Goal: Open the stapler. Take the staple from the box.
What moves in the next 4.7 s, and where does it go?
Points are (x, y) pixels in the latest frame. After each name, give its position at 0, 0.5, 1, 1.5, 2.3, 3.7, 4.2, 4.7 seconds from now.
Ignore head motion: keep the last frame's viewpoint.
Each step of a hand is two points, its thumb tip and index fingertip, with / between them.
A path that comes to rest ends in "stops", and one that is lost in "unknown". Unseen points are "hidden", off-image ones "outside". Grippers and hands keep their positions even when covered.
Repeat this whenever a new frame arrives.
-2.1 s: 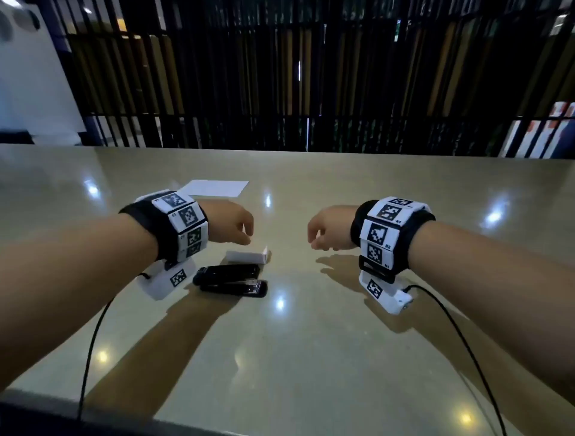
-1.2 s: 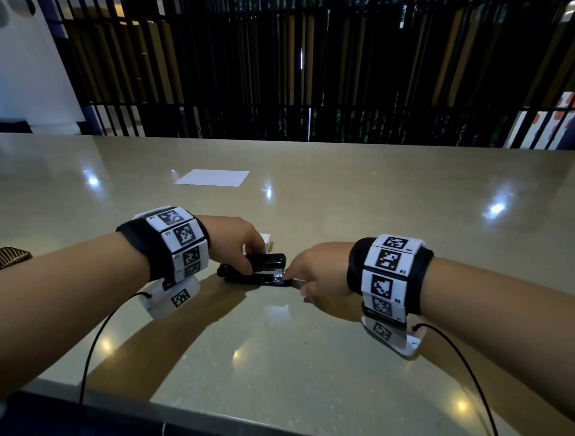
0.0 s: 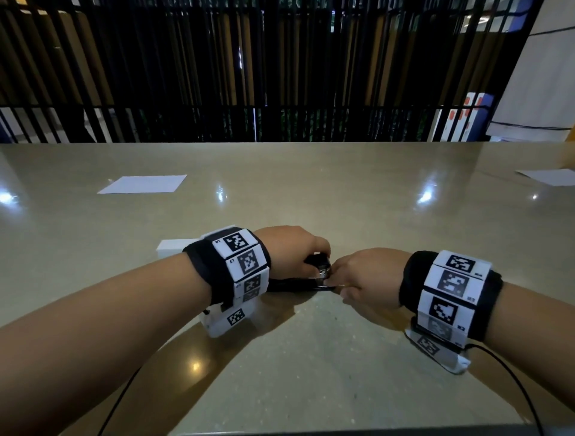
black stapler: (301, 277) (290, 273) (272, 278) (273, 281) (266, 281) (278, 280) stops
small white staple box: (178, 248) hidden hidden hidden (186, 248) (293, 241) stops
left hand: (321, 269)/(328, 256) (287, 244)/(288, 230) (215, 278)/(214, 266) (217, 290)/(217, 278) (171, 258)/(184, 228) (289, 238)/(300, 214) (295, 237)/(307, 205) (293, 241)/(298, 209)
right hand: (340, 291)/(324, 290) (346, 291)/(335, 290) (347, 293)/(340, 291) (345, 285)/(330, 287) (333, 277)/(329, 286) (299, 235)/(299, 231) (296, 231)/(309, 236) (296, 218)/(296, 222)

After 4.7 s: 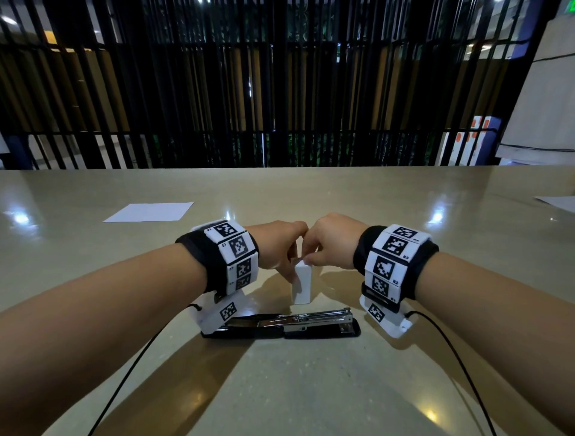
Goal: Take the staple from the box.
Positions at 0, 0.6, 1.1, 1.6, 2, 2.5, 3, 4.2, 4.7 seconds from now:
left hand: (300, 281)/(305, 245) (301, 281)/(291, 262) (303, 283)/(292, 264) (303, 283)/(293, 261) (303, 285)/(295, 262) (302, 270)/(303, 233) (297, 273)/(306, 259) (293, 274)/(287, 260) (293, 275)/(290, 253)
right hand: (303, 256)/(303, 259) (304, 260)/(310, 266) (303, 254)/(311, 261) (305, 250)/(300, 252) (303, 264)/(303, 260) (304, 259)/(301, 251) (306, 260)/(309, 260) (302, 259)/(290, 270) (296, 261)/(286, 266)

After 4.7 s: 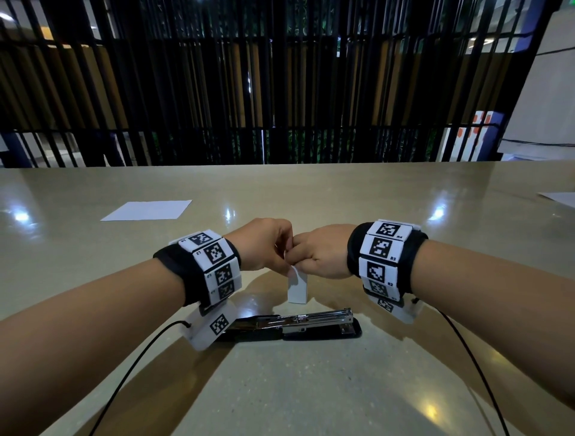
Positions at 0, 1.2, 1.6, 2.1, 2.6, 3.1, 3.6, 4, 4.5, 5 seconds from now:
strip of silver staples: hidden hidden (304, 258) (303, 248) (299, 232) hidden hidden hidden hidden hidden
left hand: (292, 275)/(289, 252) (305, 277)/(302, 257) (305, 278)/(304, 258) (306, 275)/(302, 256) (305, 275)/(299, 259) (306, 275)/(303, 256) (306, 275)/(302, 252) (306, 272)/(295, 249) (306, 268)/(300, 258) (307, 268)/(303, 260)
right hand: (295, 261)/(285, 265) (302, 257)/(299, 256) (306, 253)/(305, 254) (306, 244)/(299, 237) (301, 228)/(287, 223) (332, 234)/(317, 249) (323, 251)/(303, 261) (317, 254)/(305, 262) (312, 255)/(306, 256) (312, 256)/(311, 254)

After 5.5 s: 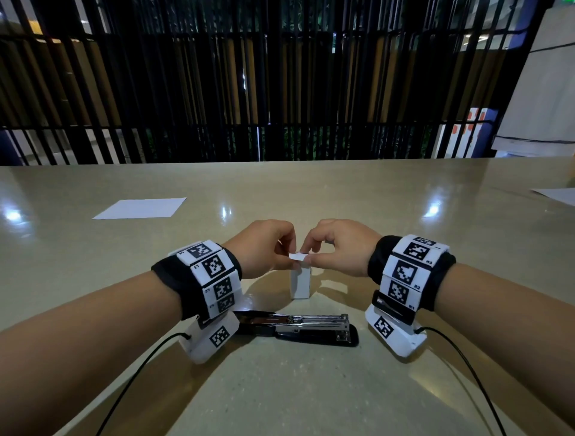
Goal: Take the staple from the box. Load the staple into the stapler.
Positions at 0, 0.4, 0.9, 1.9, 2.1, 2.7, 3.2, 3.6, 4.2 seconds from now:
small white staple box: (300, 277) (300, 277) (300, 279) (294, 273) (286, 272) (280, 285) (280, 294) stops
strip of silver staples: hidden hidden hidden hidden (324, 250) (313, 314) stops
left hand: (302, 264)/(293, 251) (297, 270)/(293, 252) (296, 271)/(294, 253) (293, 257)/(295, 244) (283, 260)/(274, 246) (271, 279)/(260, 267) (249, 344)/(255, 319) (243, 339)/(252, 319) (242, 340)/(252, 320)
right hand: (300, 258)/(300, 256) (301, 254)/(304, 256) (303, 257)/(299, 260) (328, 248)/(318, 253) (326, 248)/(305, 248) (307, 312)/(297, 299) (316, 309)/(306, 304) (317, 307)/(306, 306) (316, 308)/(306, 311)

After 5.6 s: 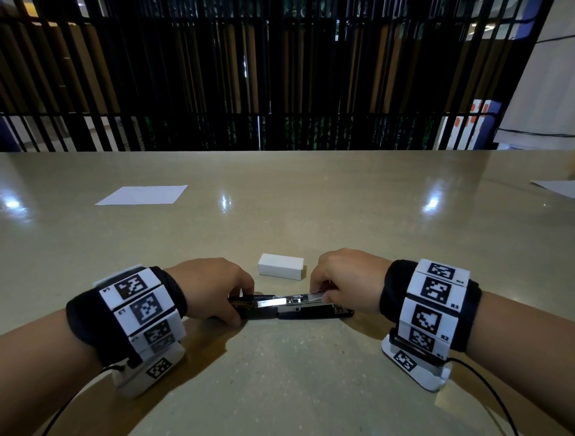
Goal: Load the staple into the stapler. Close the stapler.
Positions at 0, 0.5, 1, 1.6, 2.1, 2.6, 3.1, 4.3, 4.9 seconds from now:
black stapler: (280, 307) (280, 306) (278, 307) (291, 303) (304, 304) (303, 305) (300, 306) (221, 286) (184, 290)
small white staple box: (281, 266) (281, 266) (281, 266) (281, 266) (281, 266) (281, 266) (308, 266) (203, 261) (181, 260)
left hand: (246, 320)/(254, 302) (247, 319)/(255, 302) (226, 319)/(234, 299) (267, 272)/(271, 254) (325, 302)/(323, 284) (303, 310)/(305, 294) (303, 272)/(299, 278) (187, 249)/(214, 249) (169, 253)/(194, 250)
right hand: (319, 292)/(308, 289) (325, 299)/(309, 294) (340, 299)/(335, 296) (331, 307)/(328, 298) (345, 310)/(339, 300) (334, 303)/(329, 293) (330, 301)/(307, 284) (249, 271)/(220, 268) (202, 277)/(190, 271)

